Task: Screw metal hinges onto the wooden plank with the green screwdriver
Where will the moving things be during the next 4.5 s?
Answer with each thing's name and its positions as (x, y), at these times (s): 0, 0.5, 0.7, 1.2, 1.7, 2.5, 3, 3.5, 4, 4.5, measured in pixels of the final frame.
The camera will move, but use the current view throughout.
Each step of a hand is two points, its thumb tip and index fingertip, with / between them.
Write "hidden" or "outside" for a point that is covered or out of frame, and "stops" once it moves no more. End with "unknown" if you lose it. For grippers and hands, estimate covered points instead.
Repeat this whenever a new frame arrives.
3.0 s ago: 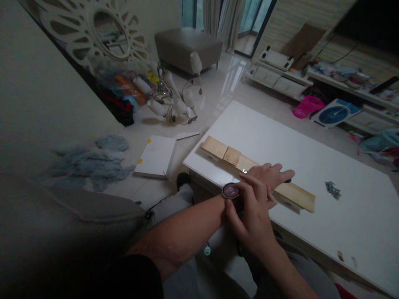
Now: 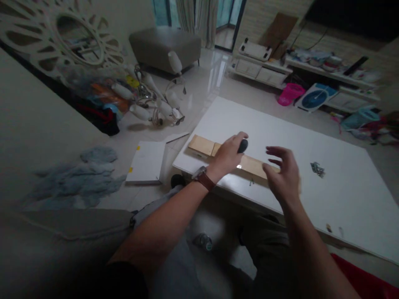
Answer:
green screwdriver: (243, 147) (247, 147) (249, 148) (254, 147) (289, 149) (317, 196) (347, 217) (364, 241) (280, 198) (294, 171)
left hand: (240, 152)/(249, 140) (239, 153)/(253, 141) (236, 153)/(251, 138) (212, 155)/(218, 144) (214, 159)/(217, 147) unknown
right hand: (263, 163)/(268, 150) (244, 155)/(247, 141) (245, 154)/(246, 144) (248, 151)/(252, 146) (280, 150)/(287, 147) (313, 198)/(314, 190) (345, 221)/(342, 210) (361, 247)/(356, 235) (280, 205)/(280, 197) (285, 171)/(291, 170)

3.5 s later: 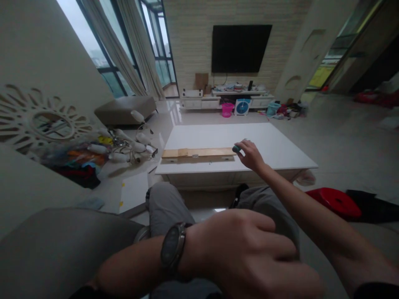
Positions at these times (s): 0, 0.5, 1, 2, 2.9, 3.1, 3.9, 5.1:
green screwdriver: (236, 149) (214, 155) (216, 140) (212, 144) (214, 143) (215, 142) (216, 141) (217, 139)
left hand: (287, 278)/(256, 265) (236, 205)/(227, 204) (220, 194)/(218, 191) (218, 192)/(216, 190) (218, 192)/(216, 190) (218, 192)/(216, 190) (217, 184)/(214, 183) (213, 161)/(214, 163)
right hand: (238, 152)/(233, 148) (216, 158)/(213, 154) (212, 142)/(215, 141) (211, 147)/(212, 145) (213, 146)/(214, 143) (213, 145)/(215, 143) (214, 143)/(216, 142) (214, 141)/(217, 139)

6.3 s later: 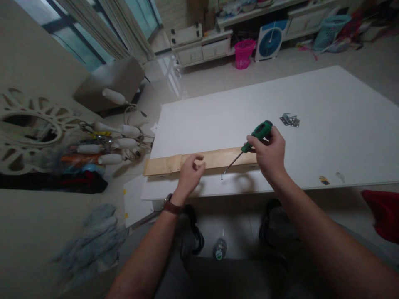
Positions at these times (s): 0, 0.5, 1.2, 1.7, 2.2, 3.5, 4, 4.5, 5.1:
green screwdriver: (257, 136) (260, 135) (260, 136) (257, 134) (257, 137) (251, 138) (244, 141) (232, 142) (213, 153)
small square wooden block: (186, 160) (176, 165) (214, 194) (215, 197) (206, 188) (199, 180) stops
small metal screw: (226, 171) (228, 171) (228, 171) (226, 171) (227, 172) (224, 175) (218, 178) (206, 173) (192, 174)
left hand: (203, 165)/(203, 159) (181, 173)/(177, 158) (221, 191)/(210, 190) (213, 197)/(205, 179) (204, 189)/(192, 174) (197, 183)/(190, 174) (195, 180)/(192, 173) unknown
right hand: (246, 136)/(256, 135) (249, 136)/(258, 133) (247, 136)/(257, 133) (245, 134)/(253, 131) (245, 137)/(254, 133) (240, 139)/(249, 136) (234, 142)/(241, 138) (221, 144)/(229, 138) (205, 157)/(209, 148)

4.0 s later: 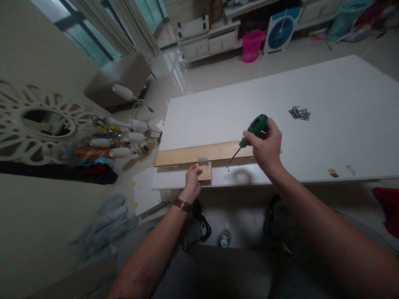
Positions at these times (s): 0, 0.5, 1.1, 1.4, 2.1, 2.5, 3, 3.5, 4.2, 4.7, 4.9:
green screwdriver: (253, 131) (241, 132) (222, 142) (221, 144) (217, 147) (213, 147) (208, 144) (211, 139) (214, 138) (208, 137) (203, 140)
small metal screw: (226, 167) (215, 162) (201, 162) (201, 160) (200, 161) (201, 162) hidden hidden hidden hidden hidden
right hand: (243, 132)/(250, 128) (230, 134)/(238, 128) (214, 146)/(219, 137) (213, 148)/(217, 138) (209, 153)/(211, 141) (207, 152)/(205, 138) (200, 150)/(201, 135) (203, 147)/(204, 128) (204, 147)/(206, 130) (204, 148)/(201, 125) (200, 150)/(197, 131)

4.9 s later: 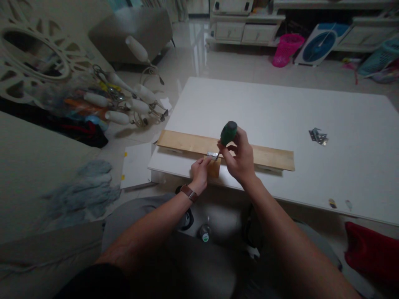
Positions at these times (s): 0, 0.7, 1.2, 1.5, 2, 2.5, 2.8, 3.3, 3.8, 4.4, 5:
green screwdriver: (228, 135) (225, 134) (225, 131) (221, 136) (220, 137) (220, 139) (219, 139) (220, 138) (227, 141) (226, 141) (227, 137)
right hand: (220, 145)/(225, 123) (221, 146)/(224, 122) (220, 146)/(226, 125) (220, 147)/(222, 127) (218, 144)/(221, 133) (215, 144)/(221, 134) (216, 148)/(220, 131) (217, 150)/(219, 134) (213, 148)/(214, 145) (216, 151)/(215, 149) (215, 149)/(215, 145)

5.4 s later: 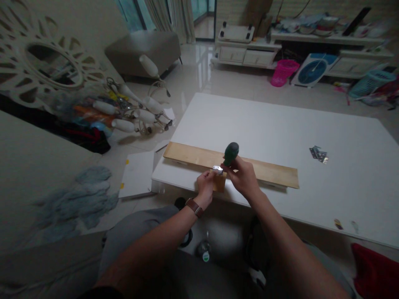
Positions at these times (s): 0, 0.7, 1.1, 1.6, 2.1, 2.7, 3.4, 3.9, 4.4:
green screwdriver: (231, 154) (237, 156) (245, 150) (240, 155) (233, 152) (229, 157) (233, 153) (232, 154) (234, 149)
right hand: (223, 166)/(222, 162) (220, 164)/(223, 160) (233, 155)/(231, 144) (225, 159)/(233, 155) (224, 165)/(221, 151) (222, 166)/(226, 164) (224, 166)/(224, 160) (221, 164)/(227, 164) (225, 165)/(224, 156)

